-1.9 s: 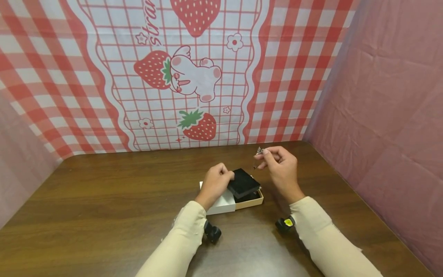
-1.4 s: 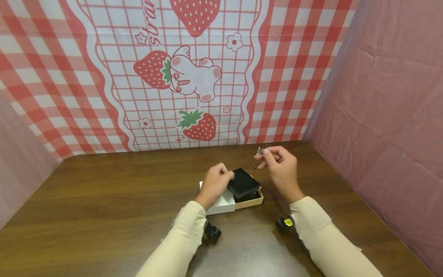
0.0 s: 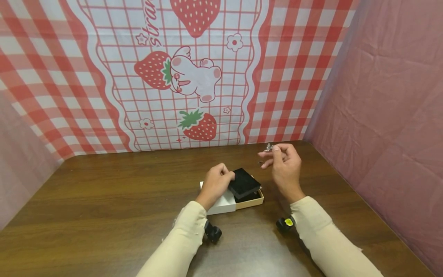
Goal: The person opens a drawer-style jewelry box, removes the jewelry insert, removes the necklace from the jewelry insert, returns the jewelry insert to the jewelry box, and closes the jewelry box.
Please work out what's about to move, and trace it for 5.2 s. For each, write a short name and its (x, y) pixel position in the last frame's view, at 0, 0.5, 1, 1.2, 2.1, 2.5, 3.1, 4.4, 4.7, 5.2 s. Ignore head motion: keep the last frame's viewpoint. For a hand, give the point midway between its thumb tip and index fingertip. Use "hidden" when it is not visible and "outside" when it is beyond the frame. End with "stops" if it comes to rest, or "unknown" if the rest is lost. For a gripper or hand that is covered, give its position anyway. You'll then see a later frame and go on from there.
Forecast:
silver necklace: (268, 149) (269, 149) (271, 149) (272, 149) (275, 148) (275, 148) (275, 151) (274, 154) (274, 156) (273, 158)

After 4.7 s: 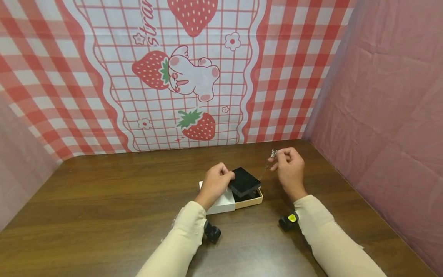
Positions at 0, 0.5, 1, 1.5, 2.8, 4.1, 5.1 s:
silver necklace: (273, 155) (272, 158) (271, 159) (271, 161) (274, 164) (279, 160) (283, 159)
black foam jewelry insert: (244, 182) (243, 178) (242, 175) stops
right hand: (281, 153) (280, 154) (279, 156) (280, 156) (283, 159) (291, 153) (295, 151)

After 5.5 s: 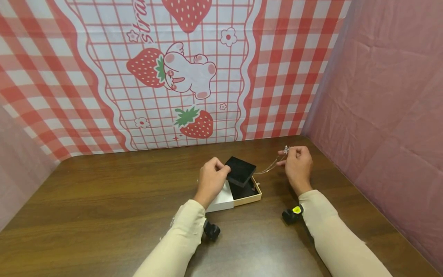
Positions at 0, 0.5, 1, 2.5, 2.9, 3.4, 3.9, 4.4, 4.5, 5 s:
silver necklace: (282, 156) (284, 158) (281, 160) (272, 166) (270, 168) (269, 171) stops
right hand: (294, 148) (296, 149) (291, 150) (280, 159) (278, 160) (275, 164) stops

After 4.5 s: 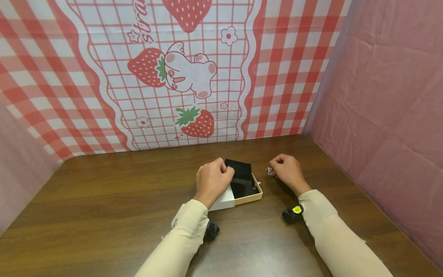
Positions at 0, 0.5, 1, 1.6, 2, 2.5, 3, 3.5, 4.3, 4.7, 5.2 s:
black foam jewelry insert: (239, 172) (240, 174) (240, 175) (241, 177) (241, 177) (241, 178) (242, 179) stops
left hand: (231, 171) (232, 172) (234, 174) (233, 175) (232, 176) (232, 176) (232, 177) (233, 179) stops

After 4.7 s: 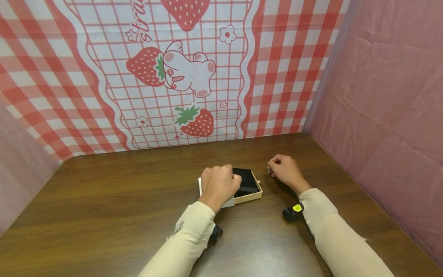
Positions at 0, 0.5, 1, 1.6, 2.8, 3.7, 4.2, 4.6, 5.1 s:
left hand: (234, 179) (235, 178) (236, 179) (237, 178) (238, 179) (241, 182) (242, 181) (242, 182) (241, 174)
right hand: (273, 165) (273, 165) (272, 166) (263, 170) (262, 179) stops

